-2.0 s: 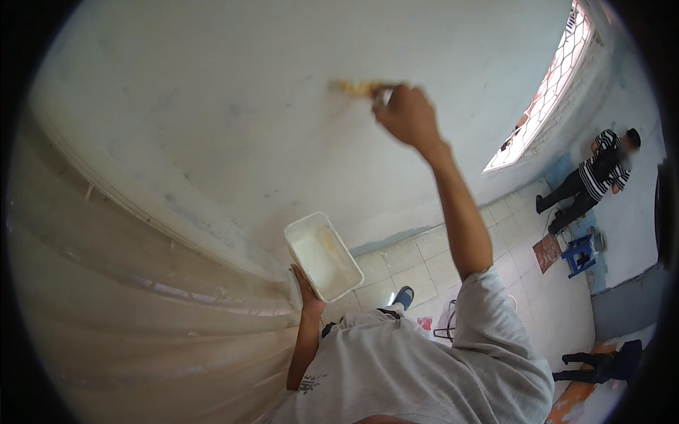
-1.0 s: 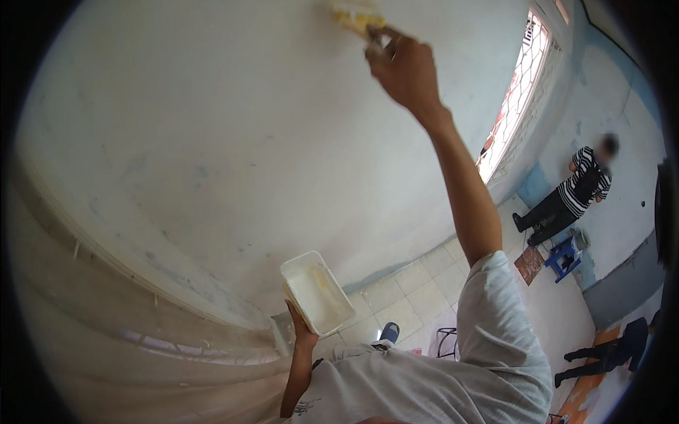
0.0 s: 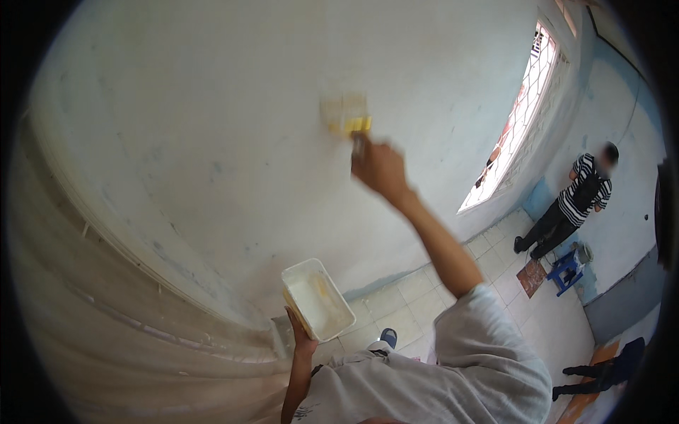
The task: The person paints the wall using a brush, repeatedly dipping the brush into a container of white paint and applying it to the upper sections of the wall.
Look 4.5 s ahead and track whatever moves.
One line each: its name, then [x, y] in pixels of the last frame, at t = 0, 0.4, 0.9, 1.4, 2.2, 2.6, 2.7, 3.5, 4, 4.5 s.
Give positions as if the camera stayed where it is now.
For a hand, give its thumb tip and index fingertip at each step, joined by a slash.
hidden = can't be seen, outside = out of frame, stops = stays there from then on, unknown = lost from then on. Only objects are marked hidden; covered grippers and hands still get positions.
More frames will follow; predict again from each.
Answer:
wide paintbrush with yellow band: [351, 125] [369, 185] [399, 123] [418, 244] [419, 269] [424, 271] [426, 270] [427, 266] [421, 267] [419, 264]
rectangular plastic paint container: [317, 300] [319, 296] [349, 278] [354, 281] [387, 283] [403, 284] [402, 279] stops
left hand: [290, 314]/[297, 301] [300, 311]/[299, 296] [322, 289]/[331, 278] [331, 291]/[337, 281] unknown
right hand: [356, 156]/[356, 139] [384, 200]/[383, 194] [408, 154]/[406, 138] [440, 255]/[428, 247] [435, 268]/[430, 267] [440, 268]/[437, 268] [440, 268]/[437, 267] [441, 266]/[440, 265] [431, 264]/[429, 263] [427, 262]/[426, 259]

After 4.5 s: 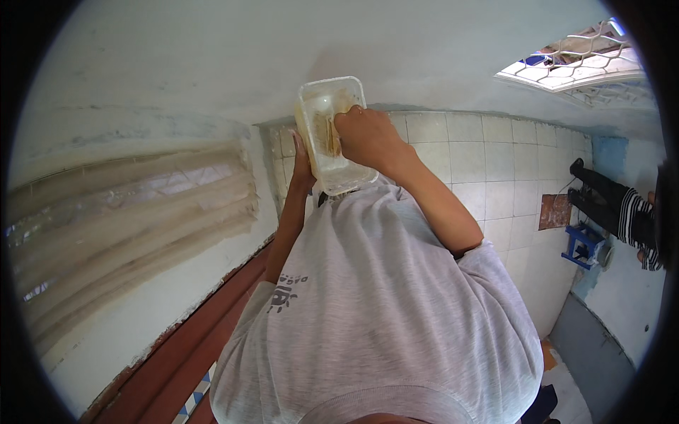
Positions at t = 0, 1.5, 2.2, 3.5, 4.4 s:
wide paintbrush with yellow band: [332, 136] [342, 126] [362, 130] [339, 123] [277, 78]
rectangular plastic paint container: [335, 135] [346, 129] [327, 123] [308, 116] [270, 123]
left hand: [290, 131]/[321, 121] [302, 125]/[332, 118] [290, 129]/[321, 116] [272, 126]/[302, 112] [234, 132]/[261, 119]
right hand: [347, 136]/[349, 131] [362, 132]/[363, 126] [401, 141]/[394, 128] [374, 136]/[369, 120] [293, 109]/[289, 102]

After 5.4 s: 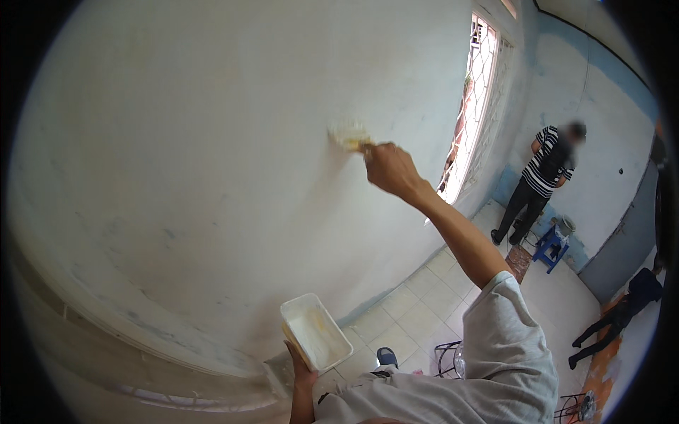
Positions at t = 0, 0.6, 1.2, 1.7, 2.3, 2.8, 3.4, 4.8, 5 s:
wide paintbrush with yellow band: [355, 141] [347, 18] [349, 61] [351, 179] [363, 30] [350, 138] [348, 180] [345, 88] [343, 238]
left hand: [288, 347]/[301, 334] [294, 342]/[306, 329] [311, 345]/[310, 328] [295, 343]/[304, 330] [294, 343]/[306, 329] [290, 335]/[300, 322] [291, 341]/[300, 327] [299, 350]/[301, 336] [295, 353]/[293, 341]
right hand: [374, 156]/[366, 148] [368, 32]/[365, 25] [368, 61]/[360, 57] [364, 190]/[359, 181] [375, 46]/[375, 41] [371, 140]/[368, 134] [367, 195]/[362, 182] [361, 107]/[361, 97] [352, 240]/[352, 231]

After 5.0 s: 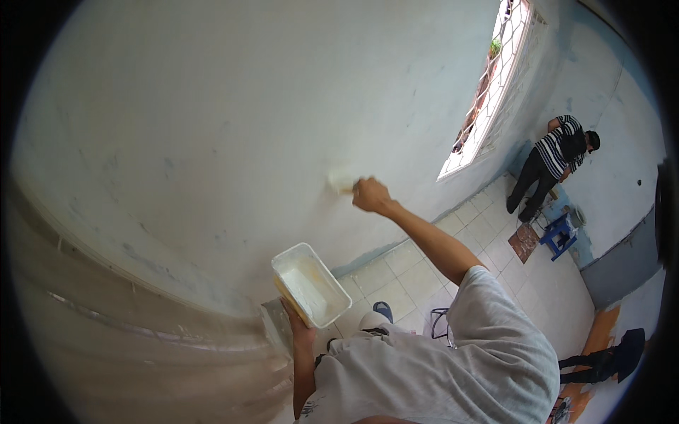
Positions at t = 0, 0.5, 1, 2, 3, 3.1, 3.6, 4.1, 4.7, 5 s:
wide paintbrush with yellow band: [346, 188] [374, 13] [357, 218] [402, 246] [392, 237] [393, 247] [394, 251] [387, 243] [392, 226] [394, 226]
rectangular plastic paint container: [311, 285] [312, 276] [319, 272] [382, 269] [389, 264] [386, 261] [373, 257] [373, 257] [368, 254] [372, 250]
left hand: [287, 305]/[287, 292] [286, 293]/[297, 282] [295, 291]/[300, 276] [351, 277]/[361, 265] [357, 269]/[366, 259] [357, 267]/[365, 258] [352, 269]/[359, 256] [350, 269]/[357, 256] [357, 261]/[351, 254] [353, 258]/[356, 248]
right hand: [355, 190]/[356, 182] [369, 29]/[368, 17] [371, 230]/[368, 221] [426, 244]/[414, 238] [411, 235]/[405, 236] [409, 239]/[404, 241] [405, 235]/[399, 237] [400, 231]/[397, 233] [412, 219]/[405, 218] [413, 218]/[408, 218]

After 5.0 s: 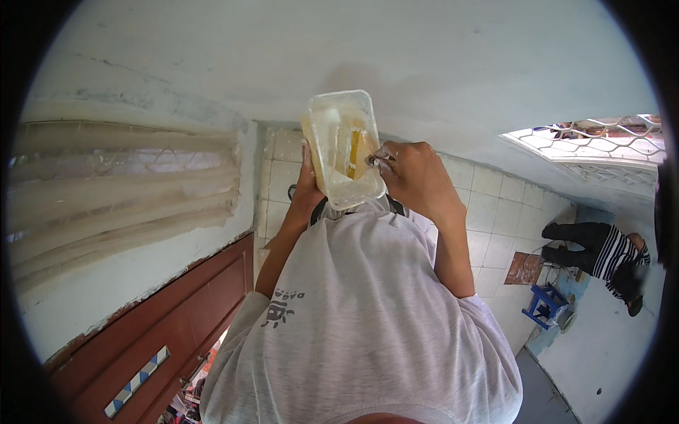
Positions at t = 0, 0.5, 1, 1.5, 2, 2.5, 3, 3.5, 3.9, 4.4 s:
wide paintbrush with yellow band: [355, 154] [354, 153] [364, 165] [363, 172] [355, 170] [361, 159] [351, 174] [348, 178] [342, 179] [382, 162]
left hand: [310, 145]/[332, 135] [313, 143]/[341, 138] [313, 152]/[338, 143] [317, 155]/[335, 147] [312, 155]/[335, 147] [313, 150]/[339, 144] [315, 151]/[340, 146] [315, 151]/[341, 146] [314, 148]/[341, 145] [307, 143]/[331, 131]
right hand: [390, 166]/[385, 159] [382, 164]/[383, 160] [394, 175]/[393, 170] [390, 181]/[388, 174] [381, 178]/[379, 171] [390, 171]/[387, 163] [372, 172]/[372, 168] [370, 172]/[373, 168] [365, 177]/[367, 172] [417, 187]/[412, 168]

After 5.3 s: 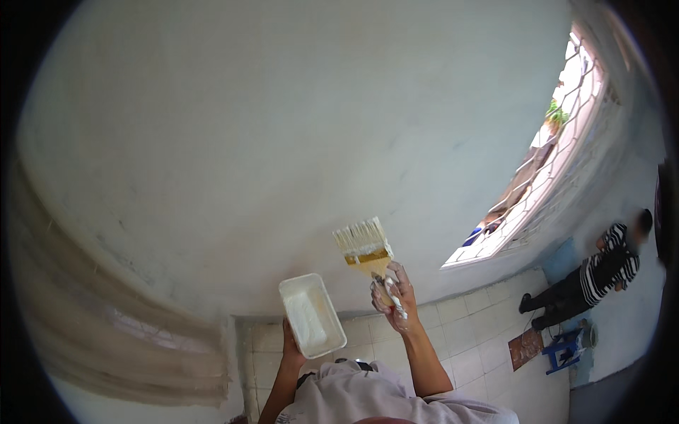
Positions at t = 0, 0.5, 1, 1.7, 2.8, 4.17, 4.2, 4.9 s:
wide paintbrush with yellow band: [368, 257] [394, 28] [352, 197] [379, 136] [375, 185] hidden hidden outside
rectangular plastic paint container: [312, 316] [303, 314] [302, 311] [301, 308] [312, 293] [323, 290] [322, 290] [312, 288]
right hand: [387, 285]/[384, 263] [426, 72]/[424, 43] [374, 210]/[372, 190] [393, 162]/[393, 148] [391, 194]/[391, 180] outside outside [433, 7]/[438, 0]

